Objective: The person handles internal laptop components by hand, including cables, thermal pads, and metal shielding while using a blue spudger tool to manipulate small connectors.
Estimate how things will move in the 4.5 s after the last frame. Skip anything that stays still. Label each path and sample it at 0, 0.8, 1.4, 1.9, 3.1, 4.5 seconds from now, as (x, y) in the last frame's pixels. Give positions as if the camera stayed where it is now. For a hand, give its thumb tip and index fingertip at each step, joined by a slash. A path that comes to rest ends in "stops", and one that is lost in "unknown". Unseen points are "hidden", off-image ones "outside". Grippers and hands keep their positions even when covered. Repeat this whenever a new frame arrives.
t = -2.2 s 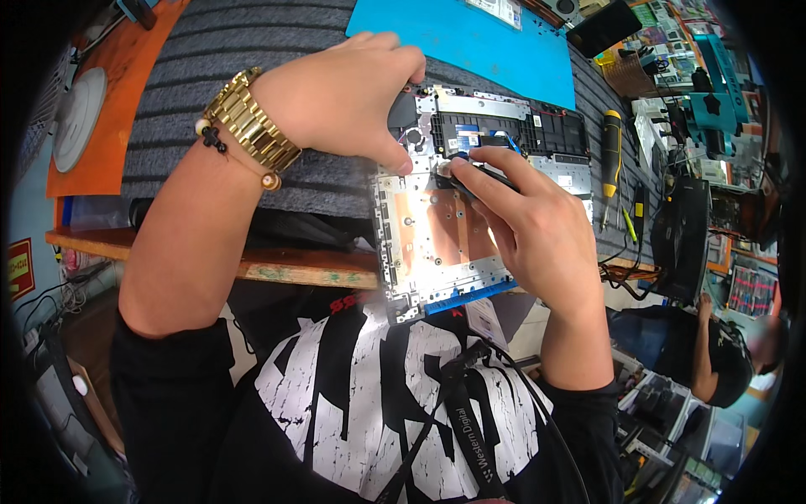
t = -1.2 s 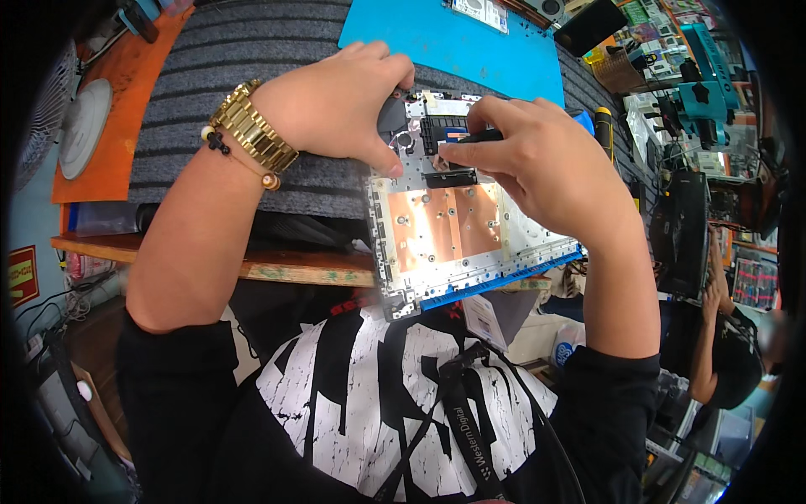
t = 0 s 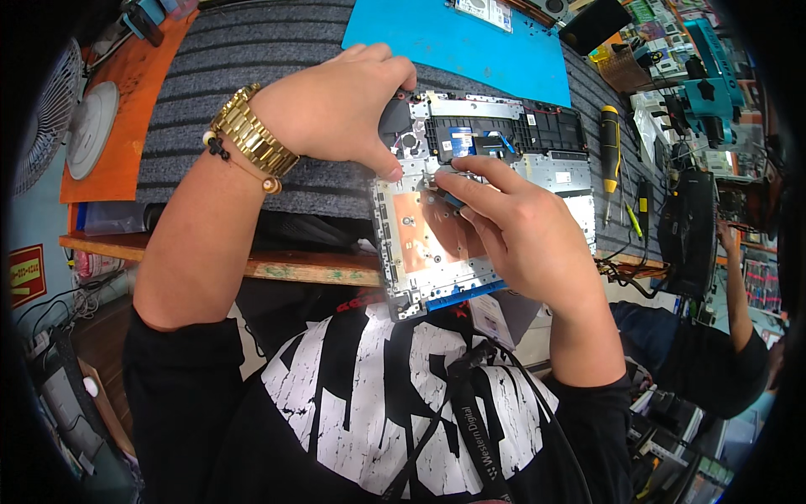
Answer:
blue and black blade tool: (474, 198) (465, 201) (481, 197) (465, 192) (464, 187) (478, 165)
right hand: (467, 215)/(445, 182) (458, 226)/(438, 180) (474, 216)/(447, 180) (451, 214)/(437, 179) (439, 206)/(431, 175) (461, 188)/(438, 160)

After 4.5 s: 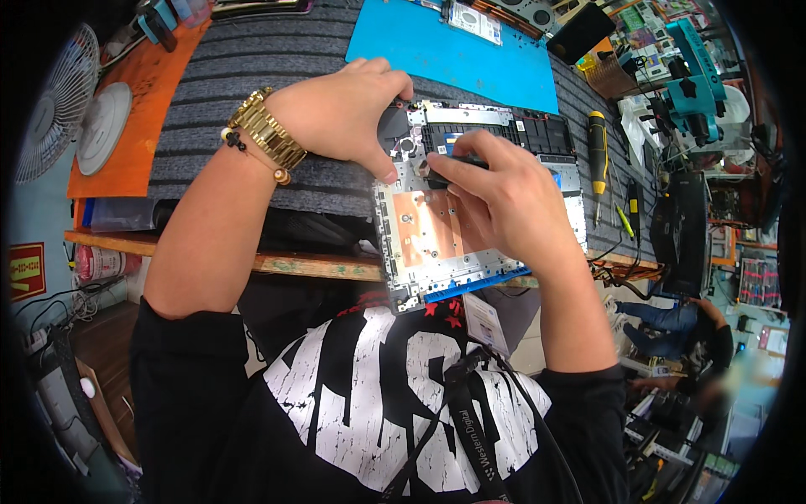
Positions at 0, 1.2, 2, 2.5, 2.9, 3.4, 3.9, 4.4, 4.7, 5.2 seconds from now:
blue and black blade tool: (471, 168) (465, 189) (476, 193) (460, 197) (457, 196) (457, 202) (452, 204) (463, 178) (466, 149) (466, 182)
left hand: (382, 178)/(400, 95) (381, 173)/(399, 97) (377, 167)/(400, 96) (390, 160)/(400, 94) (381, 160)/(401, 96) (356, 175)/(405, 95) (358, 184)/(398, 100) stops
right hand: (456, 190)/(434, 164) (448, 206)/(431, 179) (458, 205)/(443, 178) (450, 209)/(428, 185) (443, 208)/(429, 184) (439, 211)/(425, 184) (437, 217)/(421, 183) (448, 201)/(427, 179) (452, 178)/(421, 168) (453, 198)/(432, 176)

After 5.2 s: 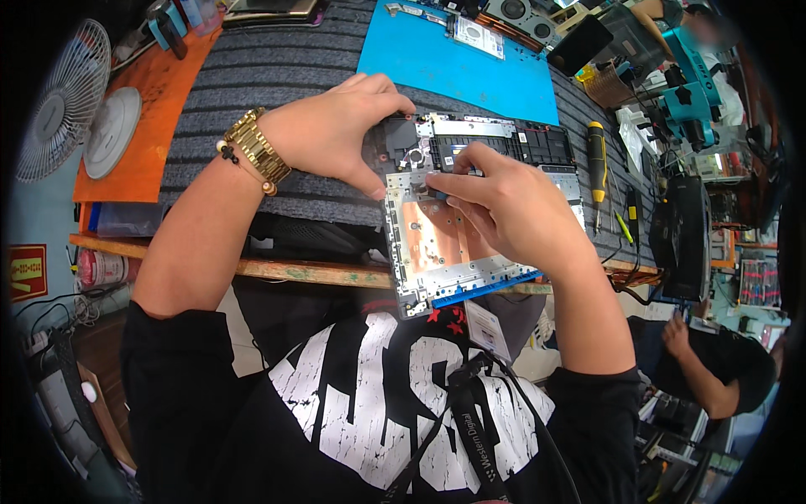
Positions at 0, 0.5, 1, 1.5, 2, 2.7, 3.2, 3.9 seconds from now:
blue and black blade tool: (471, 192) (467, 202) (466, 188) (459, 139) (466, 156) (461, 208) (456, 209) (453, 206)
left hand: (369, 192)/(410, 109) (366, 193)/(403, 110) (368, 196)/(403, 111) (370, 193)/(399, 114) (370, 194)/(404, 109) (370, 196)/(404, 109) (367, 195)/(396, 105) (368, 200)/(390, 111)
right hand: (459, 208)/(439, 186) (449, 211)/(436, 189) (454, 213)/(432, 187) (455, 178)/(426, 174) (467, 187)/(430, 176) (447, 214)/(432, 190) (444, 216)/(425, 193) (435, 213)/(422, 185)

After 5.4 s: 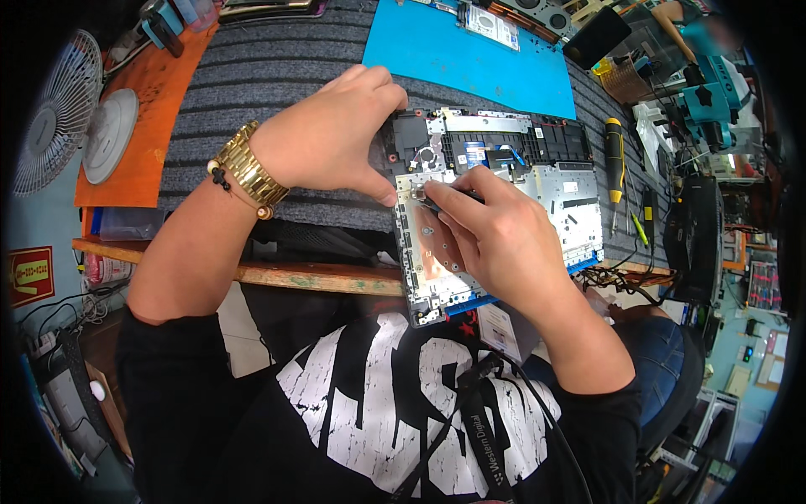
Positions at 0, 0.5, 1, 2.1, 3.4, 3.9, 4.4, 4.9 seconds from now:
blue and black blade tool: (463, 205) (464, 203) (483, 201) (459, 200) (452, 203) (464, 195) (463, 199) (467, 170)
right hand: (446, 221)/(436, 192) (441, 219)/(432, 190) (460, 209)/(450, 187) (448, 215)/(425, 188) (432, 224)/(417, 188) (441, 210)/(434, 184) (441, 212)/(430, 188) (443, 206)/(431, 180)

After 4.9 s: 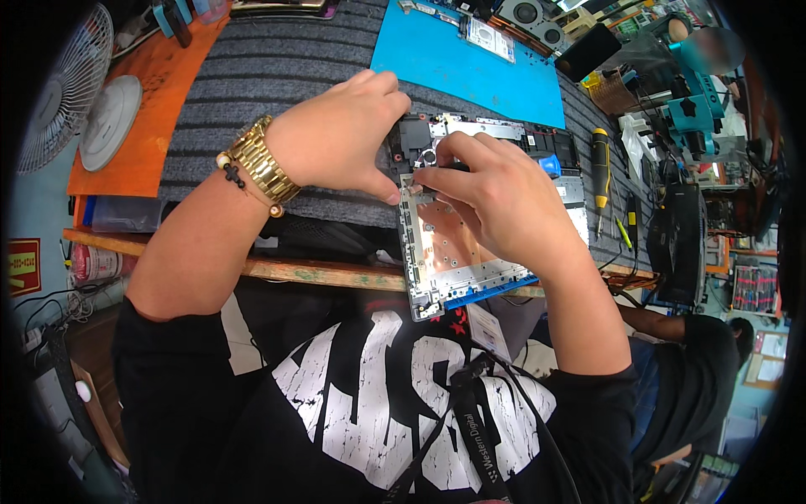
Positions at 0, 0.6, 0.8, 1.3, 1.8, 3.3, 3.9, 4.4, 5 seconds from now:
blue and black blade tool: (462, 173) (454, 175) (463, 186) (466, 209) (450, 219) (449, 217) (452, 185) (491, 208) (499, 202)
right hand: (438, 206)/(427, 181) (438, 204)/(412, 183) (461, 204)/(429, 177) (446, 213)/(440, 192) (435, 220)/(427, 202) (426, 221)/(424, 208) (443, 208)/(424, 192) (473, 209)/(459, 185) (466, 201)/(478, 185)

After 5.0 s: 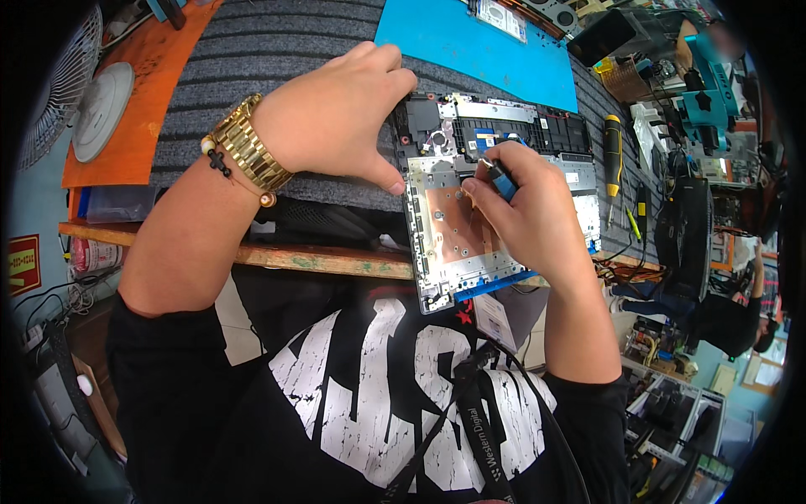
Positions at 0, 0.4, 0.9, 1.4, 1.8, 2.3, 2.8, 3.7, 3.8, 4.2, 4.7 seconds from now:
blue and black blade tool: (508, 186) (514, 194) (504, 215) (453, 222) (449, 222) (447, 222) (455, 216) (474, 220) (474, 220) (471, 221) (467, 220)
left hand: (383, 179)/(404, 84) (385, 184)/(403, 84) (389, 194)/(405, 85) (387, 196)/(409, 86) (394, 199)/(399, 102) (394, 202)/(393, 107) (399, 203)/(395, 109) (399, 211)/(405, 89) (397, 211)/(406, 89) (397, 208)/(400, 99) (391, 211)/(407, 93)
right hand: (472, 185)/(485, 168) (486, 188)/(497, 161) (483, 219)/(483, 188) (436, 227)/(429, 198) (429, 223)/(424, 196) (427, 222)/(419, 192) (440, 209)/(441, 189) (460, 220)/(459, 195) (460, 219)/(459, 194) (457, 221)/(457, 194) (447, 219)/(448, 192)

